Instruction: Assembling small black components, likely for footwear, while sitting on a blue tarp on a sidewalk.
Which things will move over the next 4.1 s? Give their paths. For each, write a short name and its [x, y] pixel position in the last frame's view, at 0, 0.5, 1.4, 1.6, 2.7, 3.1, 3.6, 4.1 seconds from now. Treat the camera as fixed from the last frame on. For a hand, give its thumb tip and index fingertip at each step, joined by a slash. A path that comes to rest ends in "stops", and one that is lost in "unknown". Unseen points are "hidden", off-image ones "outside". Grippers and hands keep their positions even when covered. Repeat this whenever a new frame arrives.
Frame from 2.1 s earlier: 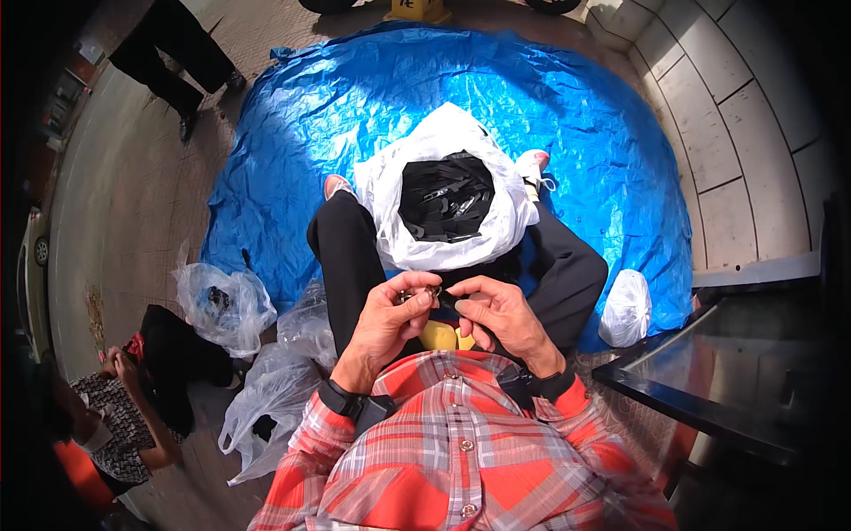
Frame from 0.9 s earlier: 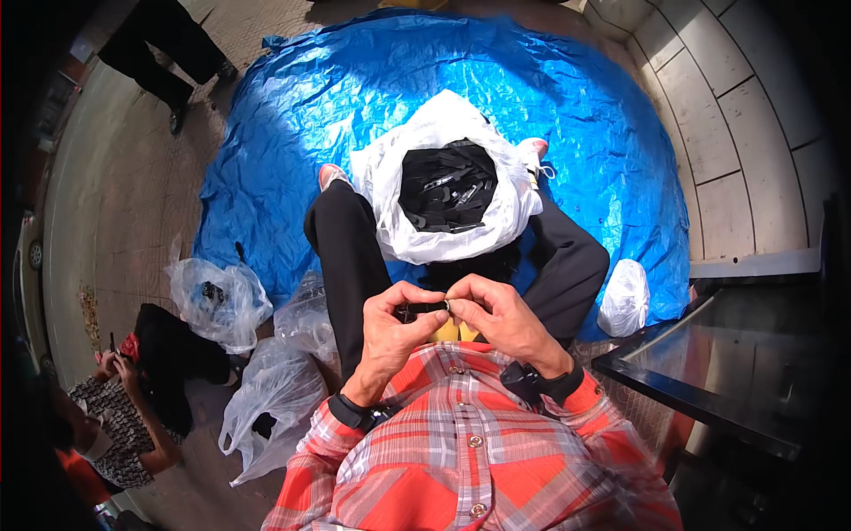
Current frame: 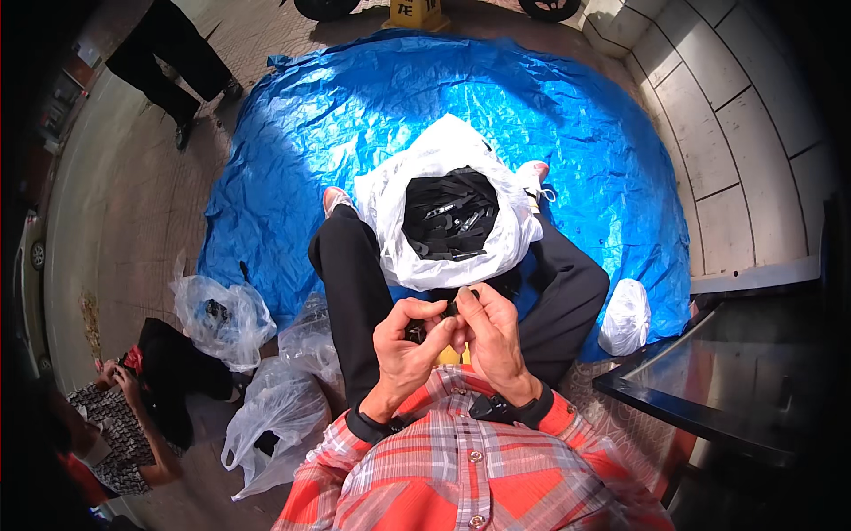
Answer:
short black strap: [453, 305] [462, 310] [462, 322] [462, 322] [470, 327] [455, 331] [456, 326] [447, 317]
left hand: [452, 322]/[444, 307] [441, 319]/[436, 319] [450, 326]/[452, 319] [451, 325]/[454, 317] [457, 331]/[459, 324] [458, 328]/[459, 319] [454, 327]/[458, 320] [457, 337]/[459, 312]
right hand: [461, 295]/[457, 308] [455, 308]/[456, 319] [474, 304]/[468, 318] [476, 304]/[469, 317] [485, 306]/[476, 322] [454, 342]/[463, 331] [461, 324]/[472, 328] [469, 325]/[458, 335]

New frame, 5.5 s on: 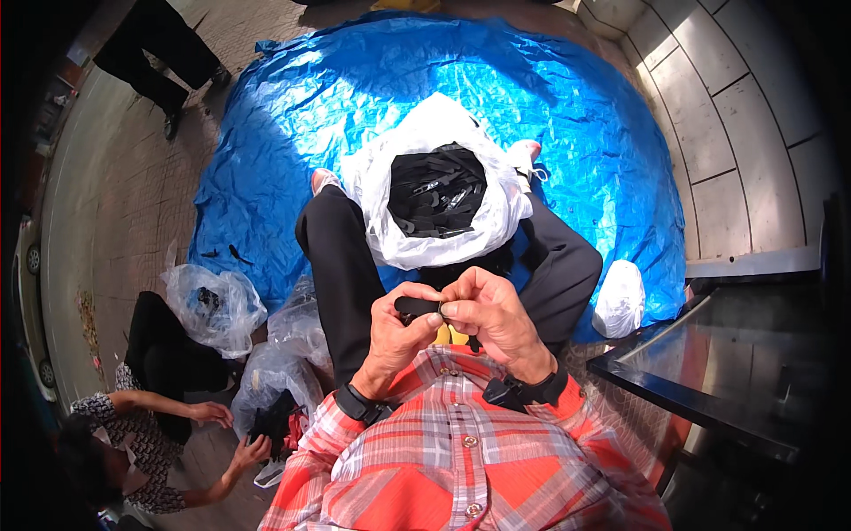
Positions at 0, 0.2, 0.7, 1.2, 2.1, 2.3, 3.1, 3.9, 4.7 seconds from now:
white plastic bag of black straps: [436, 185] [436, 185] [436, 185] [436, 185] [436, 185] [436, 185] [439, 184] [461, 155] [413, 175]
handful of small metal buckles: hidden hidden [419, 321] [423, 320] [392, 329] [398, 320] hidden hidden hidden
short black strap: [419, 307] [419, 315] [444, 301] [510, 275] hidden hidden hidden hidden hidden
short black strap: hidden hidden hidden hidden hidden [445, 178] [439, 307] [580, 180] hidden
left hand: [439, 314]/[437, 296] [444, 324]/[443, 306] [452, 320]/[449, 307] [432, 301]/[442, 296] [395, 312]/[401, 302] [404, 302]/[409, 292] [432, 146]/[428, 128] [361, 137]/[358, 156] [365, 248]/[376, 259]
right hand: [451, 306]/[456, 296] [447, 311]/[452, 297] [449, 306]/[462, 311] [505, 283]/[500, 286] [450, 191]/[447, 185] [463, 185]/[463, 178] [430, 256]/[418, 290] [562, 149]/[560, 166] [477, 147]/[483, 142]

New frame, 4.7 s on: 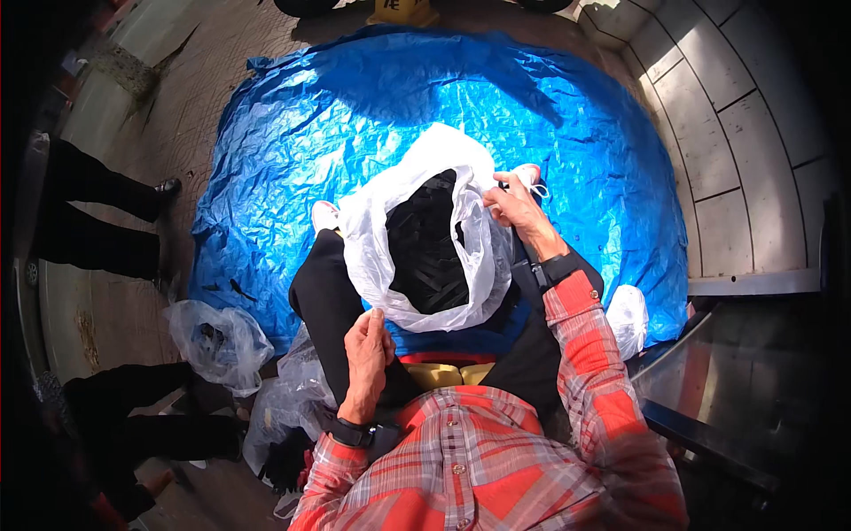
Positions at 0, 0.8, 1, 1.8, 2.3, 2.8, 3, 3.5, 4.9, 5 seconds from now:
white plastic bag of black straps: [425, 232] [434, 249] stops
short black strap: hidden [479, 317] [461, 346] [458, 361] [450, 390] [439, 385] [432, 384] [431, 368] [462, 375] [461, 377]
left hand: [377, 310]/[389, 319] [420, 349]/[443, 343] [416, 352]/[441, 342] [424, 361]/[437, 352] [430, 377]/[437, 355] [448, 396]/[450, 374] [442, 398]/[442, 376] [440, 371]/[430, 357] [451, 382]/[448, 376] [450, 381]/[449, 374]
right hand: [491, 196]/[495, 186] [492, 325]/[476, 303] [476, 352]/[461, 331] [471, 376]/[460, 364] [462, 395]/[452, 388] [461, 388]/[453, 380] [460, 394]/[460, 402] [441, 384]/[454, 367] [468, 368]/[467, 370] [468, 369]/[466, 372]

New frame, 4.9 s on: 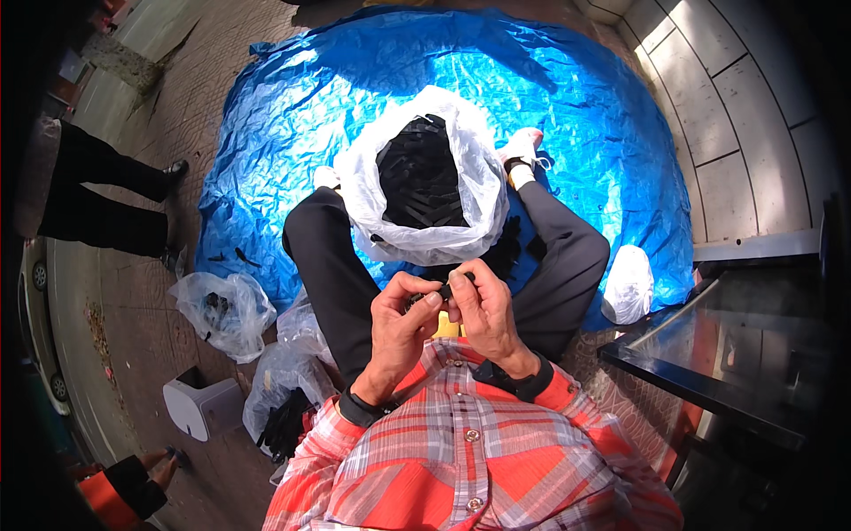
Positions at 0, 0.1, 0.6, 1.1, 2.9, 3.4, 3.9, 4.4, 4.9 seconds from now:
short black strap: [447, 288] [446, 290] [449, 295] [442, 292] [441, 290] [442, 306] [458, 293] [449, 308] [436, 303]
left hand: [435, 295]/[433, 291] [434, 292]/[434, 288] [437, 299]/[435, 293] [439, 297]/[437, 290] [449, 312]/[443, 285] [450, 319]/[446, 297] [461, 312]/[459, 292] [454, 314]/[450, 294] [451, 315]/[448, 293]
right hand: [452, 278]/[452, 285] [452, 278]/[452, 286] [457, 278]/[451, 289] [444, 297]/[454, 299] [451, 308]/[440, 282] [458, 290]/[447, 298] [466, 292]/[449, 297] [467, 292]/[453, 292] [457, 295]/[449, 288]

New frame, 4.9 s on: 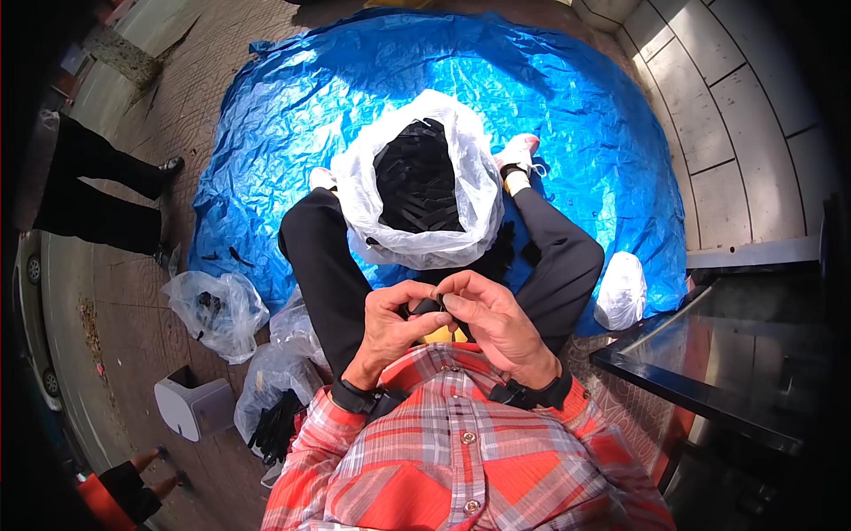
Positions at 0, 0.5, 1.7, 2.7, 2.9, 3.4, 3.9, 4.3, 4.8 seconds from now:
handful of small metal buckles: [403, 311] [405, 318] hidden hidden hidden hidden [397, 331] [411, 355] [379, 344]
short black strap: [431, 307] [432, 314] hidden hidden hidden hidden [505, 280] hidden hidden
left hand: [446, 319]/[443, 297] [449, 324]/[445, 300] [447, 309]/[450, 295] [389, 198]/[392, 192] [375, 184]/[379, 178] [337, 164]/[343, 160] [408, 321]/[420, 313] [420, 327]/[428, 339] [384, 318]/[396, 313]
right hand: [453, 299]/[444, 292] [459, 311]/[460, 297] [450, 314]/[450, 314] [455, 322]/[449, 314] [458, 313]/[453, 307] [450, 311]/[448, 299] [502, 286]/[499, 284] [520, 251]/[524, 248] [440, 206]/[440, 197]

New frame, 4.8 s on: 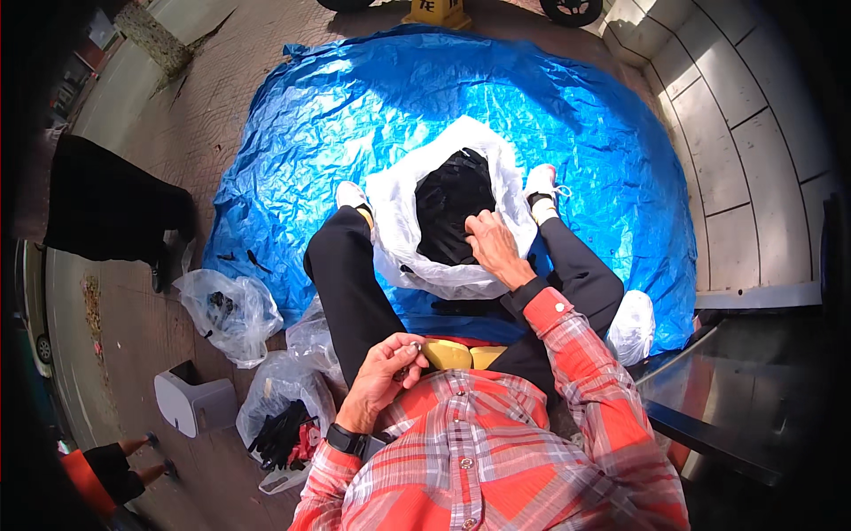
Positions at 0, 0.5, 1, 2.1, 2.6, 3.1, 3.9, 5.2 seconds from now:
handful of small metal buckles: [404, 370] [416, 330] [418, 340] [421, 353] [424, 347] [427, 341] [437, 338] [439, 345]
short black strap: hidden [506, 272] [470, 330] [452, 354] [443, 341] [461, 324] [472, 324] [475, 338]
left hand: [412, 346]/[424, 341] [421, 301]/[437, 297] [426, 335]/[430, 316] [453, 364]/[456, 346] [459, 348]/[456, 335] [462, 339]/[456, 326] [455, 331]/[456, 329] [466, 341]/[464, 336]
right hand: [470, 238]/[472, 229] [498, 267]/[489, 250] [478, 345]/[466, 314] [476, 363]/[473, 361] [471, 339]/[474, 321] [471, 318]/[469, 327] [478, 314]/[475, 329] [487, 320]/[480, 333]

